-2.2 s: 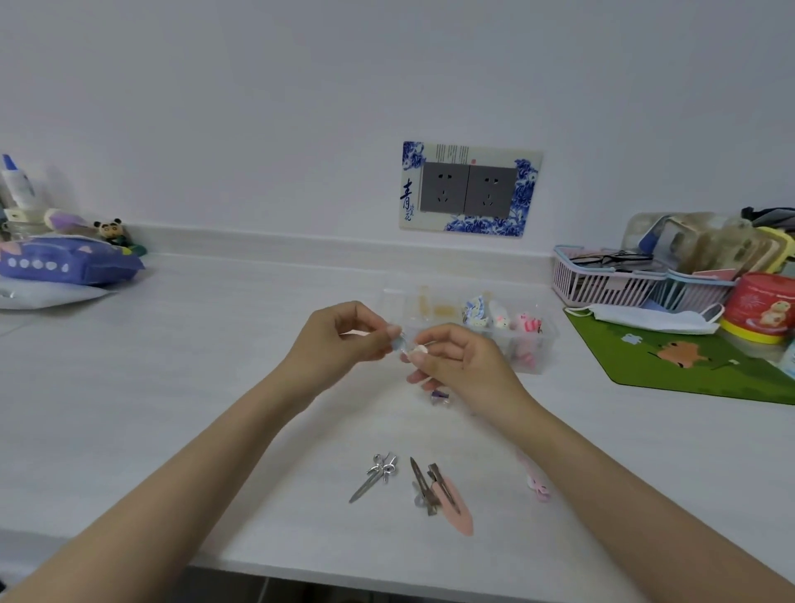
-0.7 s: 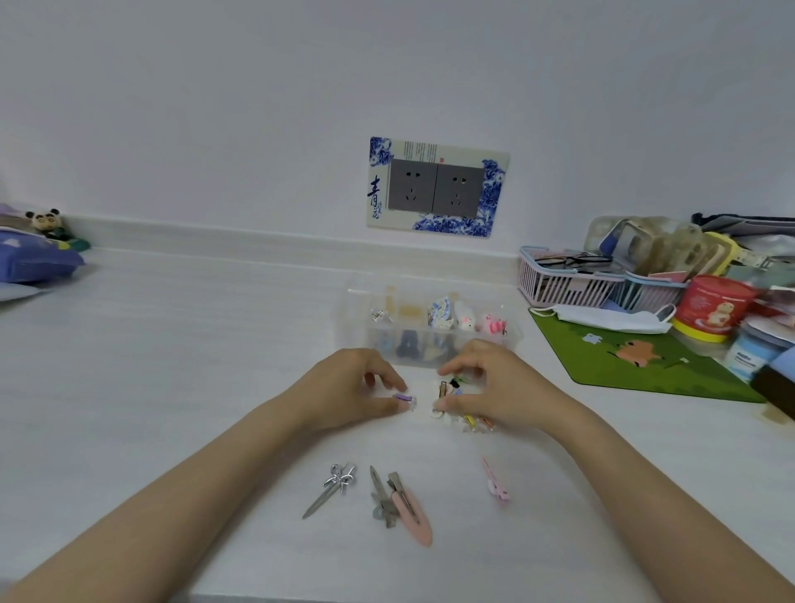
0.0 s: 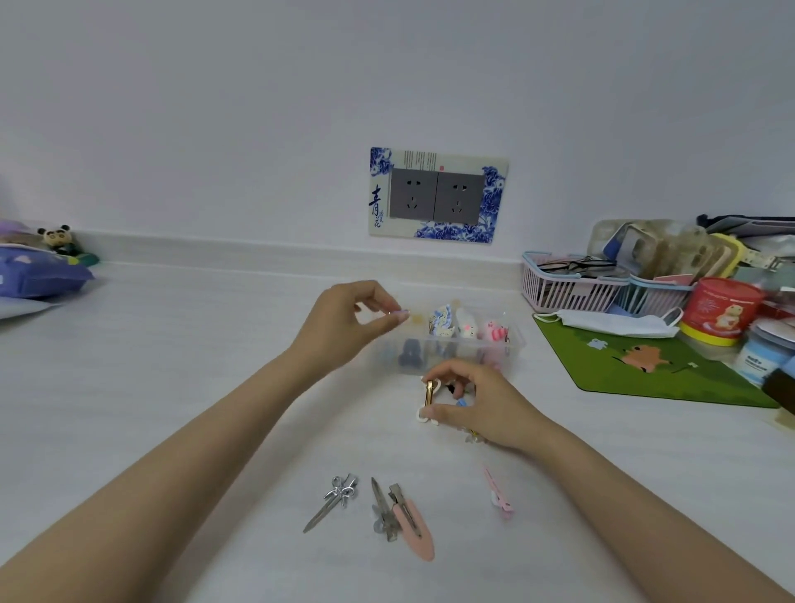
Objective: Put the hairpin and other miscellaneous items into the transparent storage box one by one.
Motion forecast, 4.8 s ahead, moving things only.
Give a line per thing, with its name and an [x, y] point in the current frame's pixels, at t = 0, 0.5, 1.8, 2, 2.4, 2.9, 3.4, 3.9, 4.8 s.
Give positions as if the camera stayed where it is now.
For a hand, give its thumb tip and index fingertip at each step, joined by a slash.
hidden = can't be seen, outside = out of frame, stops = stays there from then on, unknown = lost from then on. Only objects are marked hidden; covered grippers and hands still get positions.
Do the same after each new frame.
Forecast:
silver bow hair clip: [335, 499] [335, 499] [335, 499] [335, 499] [344, 483] [357, 409] [357, 328] hidden hidden
silver ornament hair clip: [384, 513] [384, 513] [384, 513] [384, 513] [384, 513] [384, 513] [384, 513] [373, 481] [301, 472]
left hand: [408, 314]/[399, 319] [395, 314]/[378, 290] [336, 388]/[339, 359] [342, 487]/[356, 440] [354, 496]/[357, 477] [364, 418]/[341, 385] [357, 429]/[359, 411] [398, 478]/[399, 456] [323, 466]/[333, 438]
right hand: [418, 412]/[421, 383] [429, 386]/[429, 377] [383, 345]/[377, 339] [397, 477]/[390, 459] [374, 521]/[376, 486] [362, 402]/[360, 398] [350, 310]/[354, 311] [410, 390]/[409, 390] [341, 440]/[349, 441]

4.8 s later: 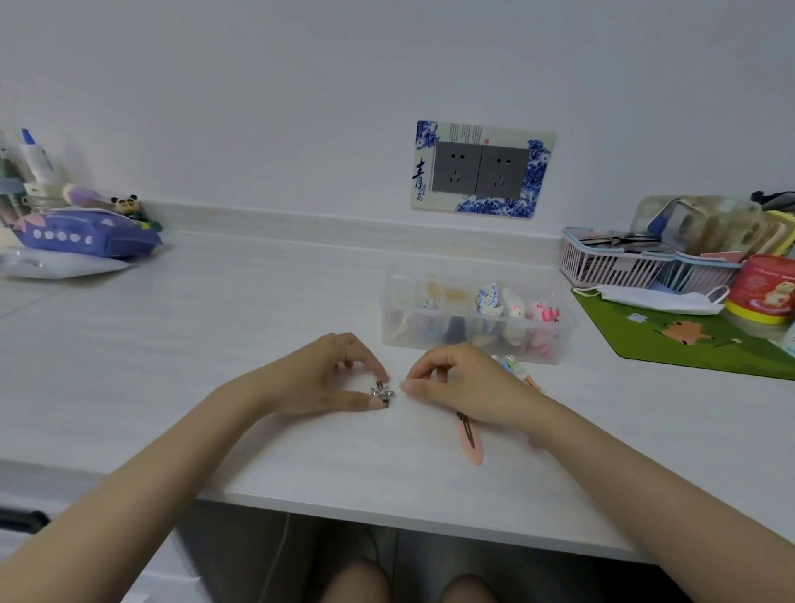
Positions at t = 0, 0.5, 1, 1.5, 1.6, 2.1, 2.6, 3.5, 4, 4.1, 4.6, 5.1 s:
silver ornament hair clip: [381, 393] [348, 352] [405, 277] hidden hidden hidden hidden hidden hidden hidden hidden hidden
peach leaf-shaped hair clip: [470, 439] [470, 439] [470, 439] [470, 433] [475, 429] [451, 346] [412, 268] hidden hidden hidden hidden hidden
small pink hair clip: [541, 436] [541, 436] [541, 436] [541, 436] [541, 436] [541, 436] [541, 436] [533, 428] [476, 330] [456, 299] [411, 270] hidden
left hand: [383, 404]/[390, 382] [384, 369]/[362, 350] [399, 340]/[382, 293] [468, 438]/[479, 402] [469, 438]/[480, 413] [443, 358]/[435, 361] [399, 347]/[383, 290] [550, 439]/[536, 416] [462, 322]/[467, 330] [440, 294]/[447, 301] [400, 301]/[394, 282] [423, 311]/[415, 277]
right hand: [400, 382]/[406, 385] [374, 355]/[377, 359] [405, 263]/[404, 269] [473, 335]/[466, 338] [494, 343]/[488, 341] [456, 347]/[452, 348] [412, 261]/[408, 260] [542, 434]/[544, 427] [487, 334]/[488, 336] [467, 299]/[468, 300] [411, 245]/[411, 251] [470, 295]/[466, 291]

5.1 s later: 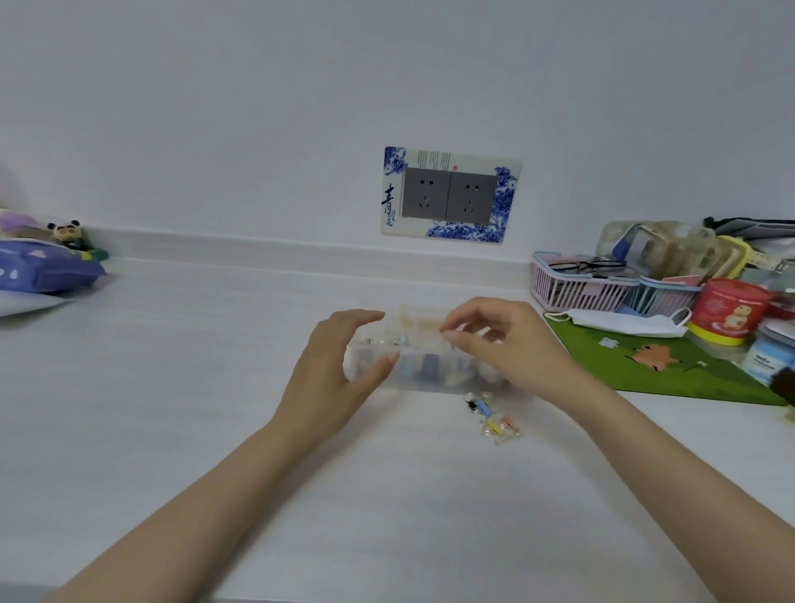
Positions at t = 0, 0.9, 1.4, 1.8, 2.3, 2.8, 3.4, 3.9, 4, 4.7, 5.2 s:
small orange candy clip: [509, 424] [479, 437] [470, 383] hidden hidden hidden hidden hidden hidden hidden hidden
small green candy clip: [486, 399] [486, 399] [486, 399] [486, 399] [431, 423] [426, 323] hidden hidden hidden hidden hidden
small blue candy clip: [483, 408] [483, 408] [483, 408] [483, 408] [468, 428] [478, 425] [477, 412] [442, 319] hidden hidden hidden
small black candy clip: [472, 403] [472, 403] [472, 403] [472, 403] [472, 403] [472, 403] [472, 403] [420, 409] [420, 409] [436, 387] [438, 324]
small yellow candy clip: [493, 428] [493, 428] [493, 428] [493, 428] [493, 428] [493, 428] [493, 428] [493, 428] [493, 428] [496, 426] [458, 403]
left hand: [394, 353]/[385, 315] [439, 440]/[446, 390] [430, 438]/[435, 407] [433, 436]/[438, 416] [436, 433]/[432, 425] [433, 328]/[422, 324] [435, 416]/[435, 391] [421, 414]/[423, 408] [422, 416]/[424, 409] [429, 387]/[435, 386] [439, 322]/[433, 323]
right hand: [444, 334]/[439, 331] [473, 444]/[470, 435] [461, 385]/[466, 383] [437, 322]/[436, 314] [449, 437]/[445, 419] [450, 435]/[446, 418] [459, 406]/[453, 399] [433, 306]/[431, 306] [431, 318]/[429, 315] [485, 437]/[479, 423] [453, 406]/[447, 399]

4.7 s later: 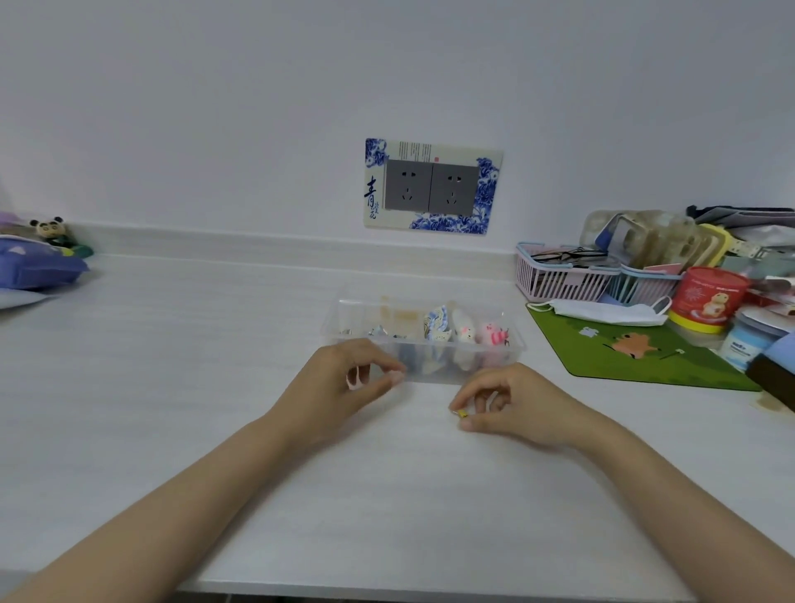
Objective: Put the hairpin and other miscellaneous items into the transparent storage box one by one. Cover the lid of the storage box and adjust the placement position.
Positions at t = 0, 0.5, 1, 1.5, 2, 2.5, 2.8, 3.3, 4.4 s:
transparent storage box: [422, 349] [422, 349] [422, 349] [422, 349] [422, 349] [422, 349] [422, 349] [420, 352] [460, 288]
clear box lid with yellow handle: [422, 312] [422, 312] [422, 312] [422, 312] [418, 308] [423, 271] [423, 291] [422, 321] [462, 264]
small black candy clip: [400, 374] [409, 314] [411, 336] [411, 336] hidden hidden hidden hidden hidden
small yellow candy clip: [462, 413] [428, 392] [420, 367] [407, 335] [407, 335] [407, 335] [407, 335] hidden hidden
left hand: [398, 376]/[405, 375] [412, 312]/[407, 314] [345, 315]/[334, 292] [343, 312]/[335, 299] [349, 275]/[357, 300] [366, 271]/[341, 256] [341, 251]/[344, 280] [364, 312]/[356, 283] [462, 301]/[451, 259]
right hand: [455, 424]/[450, 411] [424, 394]/[420, 388] [418, 368]/[413, 364] [408, 294]/[405, 291] [485, 294]/[484, 310] [493, 281]/[501, 271] [512, 263]/[495, 290] [477, 330]/[474, 294] [483, 307]/[487, 265]

